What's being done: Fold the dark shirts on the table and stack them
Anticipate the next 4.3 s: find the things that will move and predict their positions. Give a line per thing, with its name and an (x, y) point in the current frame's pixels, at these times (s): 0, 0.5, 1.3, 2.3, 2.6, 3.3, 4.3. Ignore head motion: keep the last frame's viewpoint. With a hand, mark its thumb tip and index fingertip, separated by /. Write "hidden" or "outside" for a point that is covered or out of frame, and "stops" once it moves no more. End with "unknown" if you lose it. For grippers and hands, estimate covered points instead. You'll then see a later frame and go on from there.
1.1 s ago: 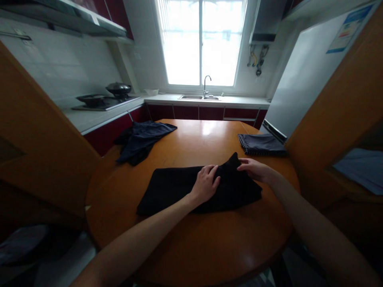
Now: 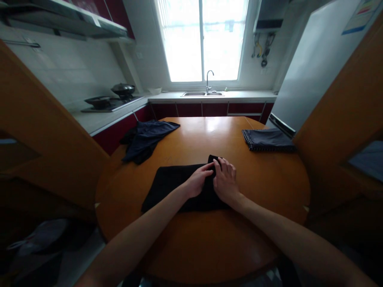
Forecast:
black shirt: (189, 188) (191, 188) (179, 187) (178, 191) (180, 190) stops
left hand: (214, 173)/(217, 163) (213, 174)/(215, 157) (165, 182)/(167, 166) (154, 194)/(159, 172) (173, 176)/(178, 165) (184, 186)/(182, 172) (183, 185)/(181, 171)
right hand: (217, 177)/(213, 161) (232, 161)/(228, 156) (195, 159)/(198, 165) (190, 162)/(193, 166) (190, 162)/(194, 167) (188, 216)/(181, 190) (204, 204)/(192, 188)

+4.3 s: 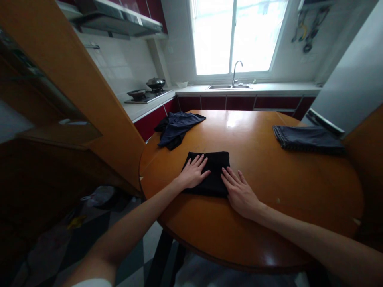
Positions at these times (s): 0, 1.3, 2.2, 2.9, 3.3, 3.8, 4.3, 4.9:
left hand: (210, 172)/(208, 159) (224, 166)/(223, 151) (192, 155)/(192, 146) (215, 173)/(216, 159) unknown
right hand: (230, 192)/(219, 175) (221, 154)/(220, 155) (219, 163)/(221, 152) (222, 194)/(215, 174) (234, 199)/(221, 174) (232, 193)/(220, 169) (226, 202)/(219, 179) (226, 178)/(219, 170)

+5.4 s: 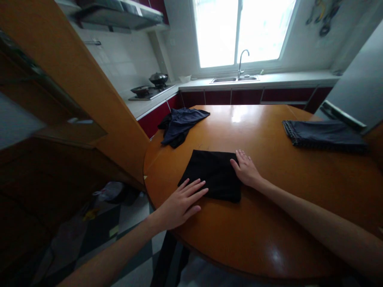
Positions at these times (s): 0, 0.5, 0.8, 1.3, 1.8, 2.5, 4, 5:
black shirt: (212, 174) (213, 173) (213, 173) (212, 174) (211, 174) (212, 174) (207, 172) (250, 149)
left hand: (199, 206)/(209, 190) (217, 164)/(225, 156) (223, 167)/(224, 154) (212, 162)/(208, 150) (208, 160)/(205, 150) (207, 157)/(204, 149) (197, 160)/(192, 147) (235, 142)/(227, 128)
right hand: (232, 160)/(236, 151) (219, 178)/(222, 160) (227, 161)/(231, 152) (219, 164)/(222, 152) (232, 156)/(233, 145) (246, 188)/(241, 169) (226, 167)/(228, 165) (274, 143)/(269, 137)

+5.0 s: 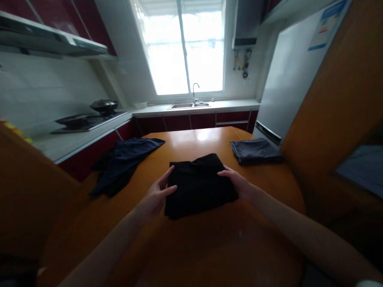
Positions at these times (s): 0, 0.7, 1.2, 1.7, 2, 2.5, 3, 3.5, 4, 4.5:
black shirt: (199, 186) (263, 141) (260, 143) (260, 144) (259, 147) (257, 149) (259, 147) (258, 144) (259, 146) (259, 149)
left hand: (179, 184)/(175, 166) (246, 142)/(239, 134) (245, 147)/(238, 137) (246, 143)/(241, 134) (261, 149)/(256, 141) (257, 142)/(254, 139) (255, 145)/(247, 139) (263, 156)/(261, 149) (227, 164)/(229, 159) (192, 181)/(195, 176)
right hand: (219, 175)/(216, 167) (271, 138)/(267, 138) (267, 137)/(266, 140) (265, 134)/(267, 132) (255, 137)/(255, 134) (255, 138)/(255, 135) (266, 131)/(267, 129) (263, 140)/(265, 136) (241, 141)/(244, 138) (196, 170)/(198, 162)

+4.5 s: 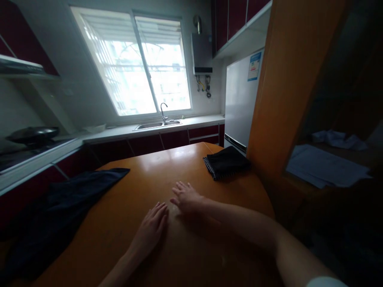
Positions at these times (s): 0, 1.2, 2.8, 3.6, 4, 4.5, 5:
navy blue shirt: (72, 199) (72, 199) (72, 199) (84, 200) (103, 196) (108, 195) (136, 196)
left hand: (166, 215)/(169, 207) (173, 228)/(175, 212) unknown
right hand: (170, 200)/(172, 189) (177, 219)/(179, 205) (178, 218)/(179, 205) (179, 218)/(180, 205) (179, 218)/(180, 206) (179, 218)/(180, 206) (179, 208)/(175, 202)

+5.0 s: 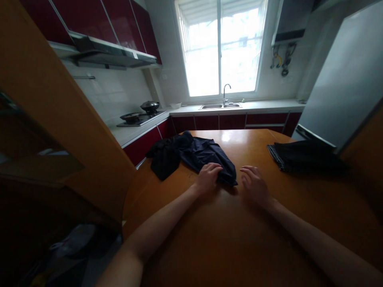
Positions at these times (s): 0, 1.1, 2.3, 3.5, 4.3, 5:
navy blue shirt: (205, 156) (218, 155) (219, 155) (224, 163) (230, 165) (229, 174)
left hand: (216, 173)/(223, 170) (205, 163)/(208, 163) (205, 158)/(206, 159) (197, 156)/(194, 151) (204, 175)/(207, 166) (228, 206)/(230, 204)
right hand: (243, 176)/(239, 171) (245, 178)/(244, 172) (245, 173)/(250, 166) (241, 180)/(238, 182) (251, 171)/(248, 169) (243, 188)/(245, 184)

